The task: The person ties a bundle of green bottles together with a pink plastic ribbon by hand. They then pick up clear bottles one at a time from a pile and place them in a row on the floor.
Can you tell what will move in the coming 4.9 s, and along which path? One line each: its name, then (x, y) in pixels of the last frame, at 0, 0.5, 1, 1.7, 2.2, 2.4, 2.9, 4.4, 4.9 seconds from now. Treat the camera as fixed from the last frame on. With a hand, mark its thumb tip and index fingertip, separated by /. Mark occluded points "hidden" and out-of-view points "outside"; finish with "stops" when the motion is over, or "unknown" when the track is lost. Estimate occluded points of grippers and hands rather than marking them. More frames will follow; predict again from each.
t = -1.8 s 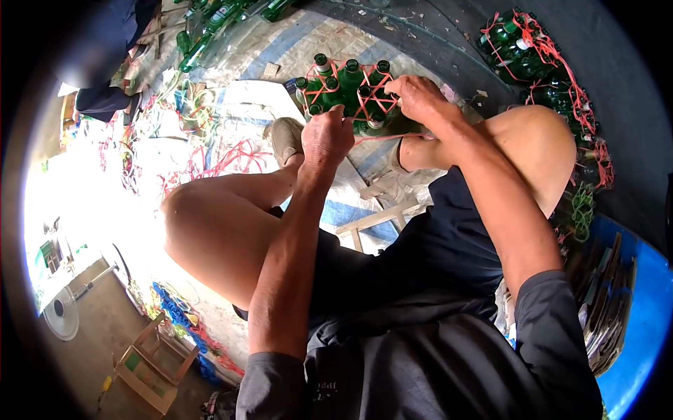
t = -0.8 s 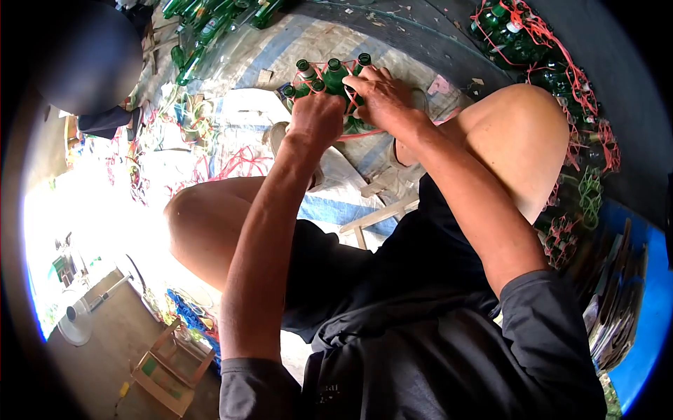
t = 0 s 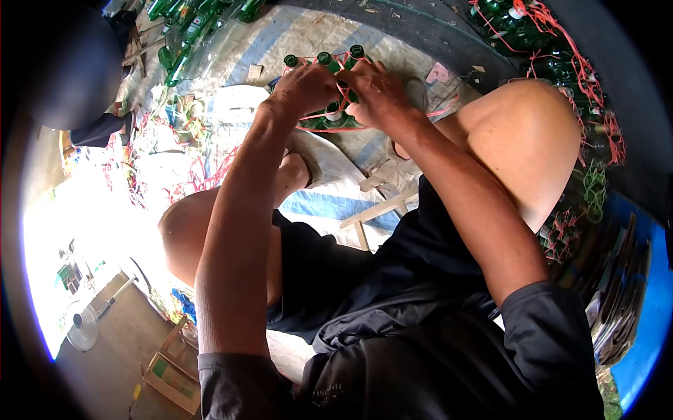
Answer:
pink plastic ribbon: (339, 90) (332, 91) (326, 94) (311, 107) (317, 117) (317, 118) (313, 115) (315, 101) (316, 96)
left hand: (332, 95)/(328, 94) (330, 98)/(329, 96) (324, 97)/(318, 98) (315, 119)/(310, 121) (315, 127)/(316, 128) (314, 126)/(316, 127) (314, 123)/(314, 128) (310, 112)/(316, 121) (313, 114)/(318, 120)
right hand: (354, 100)/(340, 78) (350, 104)/(340, 78) (345, 102)/(337, 78) (348, 100)/(336, 79) (344, 104)/(332, 76) (344, 106)/(332, 79) (324, 106)/(316, 113) (322, 81)/(318, 79) (314, 69)/(312, 63)

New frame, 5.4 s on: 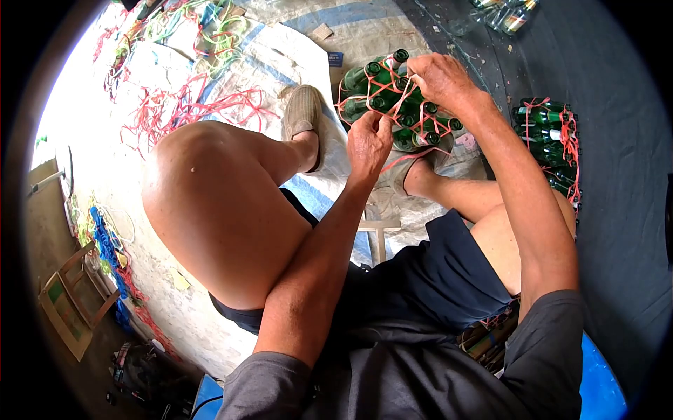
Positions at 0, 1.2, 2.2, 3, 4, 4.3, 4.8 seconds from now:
pink plastic ribbon: (401, 102) (393, 102) (393, 106) (401, 116) (405, 112) (409, 114) (410, 115)
left hand: (387, 116)/(384, 122) (386, 117)/(388, 121) (377, 117)/(375, 116) (374, 118)/(366, 105) (374, 119)/(366, 106) (380, 126)/(372, 117) (391, 138)/(383, 133)
right hand: (417, 74)/(417, 72) (403, 65)/(398, 56) (411, 75)/(404, 75) (421, 140)/(429, 129) (423, 141)/(434, 130) (435, 137)/(439, 126) (448, 132)/(458, 120)

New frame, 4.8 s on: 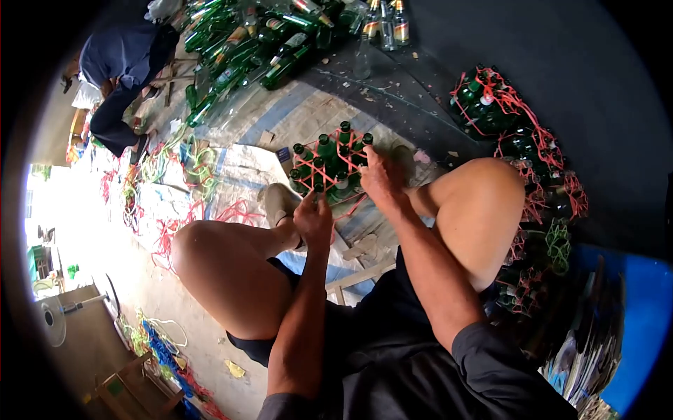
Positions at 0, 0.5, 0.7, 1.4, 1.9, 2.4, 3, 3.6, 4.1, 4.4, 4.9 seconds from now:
left hand: (323, 196)/(319, 196) (318, 206)/(319, 194) (319, 206)/(316, 195) (325, 217)/(326, 208) (321, 199)/(318, 184) (321, 191)/(321, 187) (319, 183)/(322, 182) (317, 182)/(320, 180) (319, 181)/(319, 179) (317, 180)/(318, 179) (314, 180)/(315, 179)
right hand: (364, 168)/(366, 154) (321, 198)/(324, 210) (319, 197)/(318, 204) (320, 199)/(321, 202) (330, 193)/(328, 196) (328, 186)/(328, 193) (333, 186)/(340, 194) (324, 180)/(329, 184) (325, 164)/(330, 166) (328, 165)/(327, 165) (318, 171)/(327, 167)

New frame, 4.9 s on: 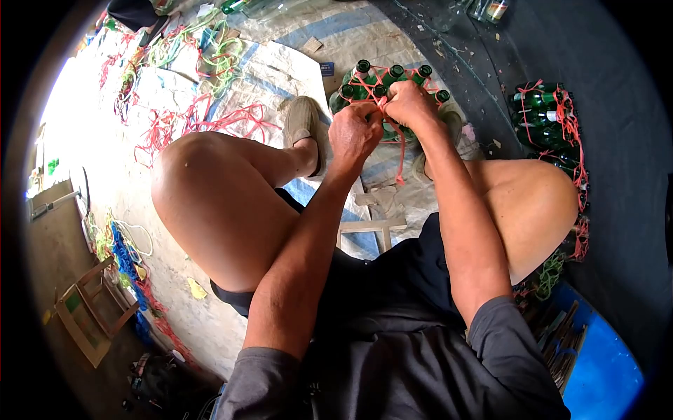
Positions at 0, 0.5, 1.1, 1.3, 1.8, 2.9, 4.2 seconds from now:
right hand: (381, 103)/(391, 104) (381, 98)/(386, 95) (379, 103)/(382, 95) (385, 108)/(386, 96) (389, 112)/(385, 107) (387, 110)/(386, 111) (382, 121)/(384, 120)

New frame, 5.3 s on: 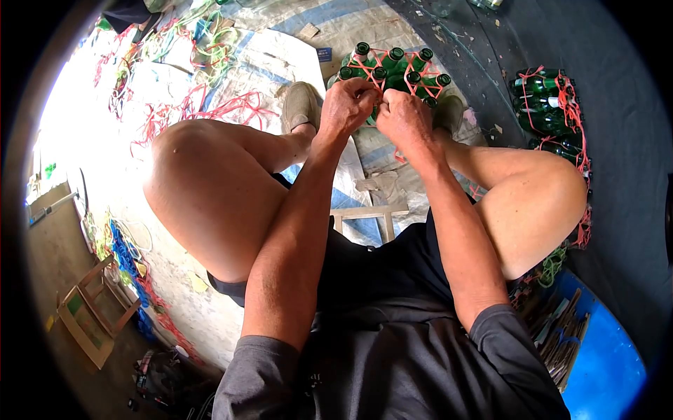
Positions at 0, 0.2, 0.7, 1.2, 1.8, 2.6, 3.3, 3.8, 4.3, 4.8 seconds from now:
pink plastic ribbon: (380, 90) (380, 97) (384, 104) stops
left hand: (373, 93)/(376, 90) (374, 95)/(376, 92) (377, 95)/(376, 93) (376, 94)/(375, 89) (378, 94)/(376, 91) (377, 94)/(375, 91) (378, 92)/(375, 90) (378, 92)/(376, 89) (366, 61)/(376, 58) (381, 127)/(376, 93)
right hand: (382, 103)/(387, 105) (377, 115)/(381, 117) (377, 143)/(380, 143) (381, 145)/(383, 140) (372, 126)/(380, 136) (373, 135)/(382, 141) (378, 121)/(387, 134) (376, 129)/(384, 138) (385, 154)/(398, 145) (539, 210)/(540, 203)

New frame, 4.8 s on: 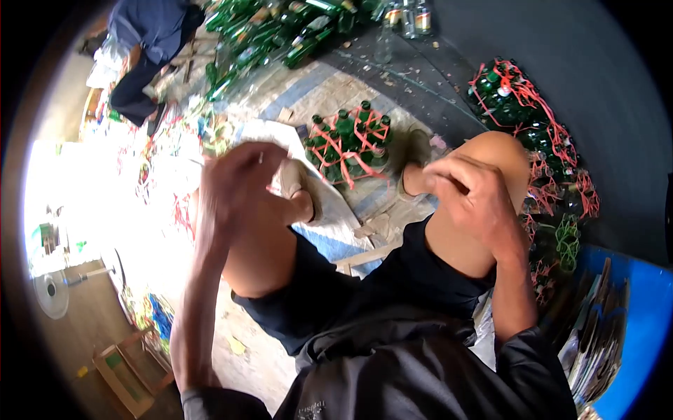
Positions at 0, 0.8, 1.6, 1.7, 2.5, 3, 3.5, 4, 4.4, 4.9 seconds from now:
left hand: (280, 172)/(278, 156) (341, 327)/(343, 323) (289, 25)/(298, 32) (299, 30)/(307, 38) (295, 29)/(309, 35) (284, 37)/(297, 43) (269, 38)/(282, 45) (285, 42)/(304, 39) (305, 33)/(317, 39) (306, 28)/(318, 32)
right hand: (433, 181)/(434, 175) (488, 209)/(490, 198) (369, 133)/(338, 126) (370, 135)/(332, 125) (361, 145)/(326, 127) (363, 145)/(330, 127) (360, 148)/(326, 132) (361, 144)/(328, 130) (356, 145)/(347, 135) (359, 146)/(335, 129)

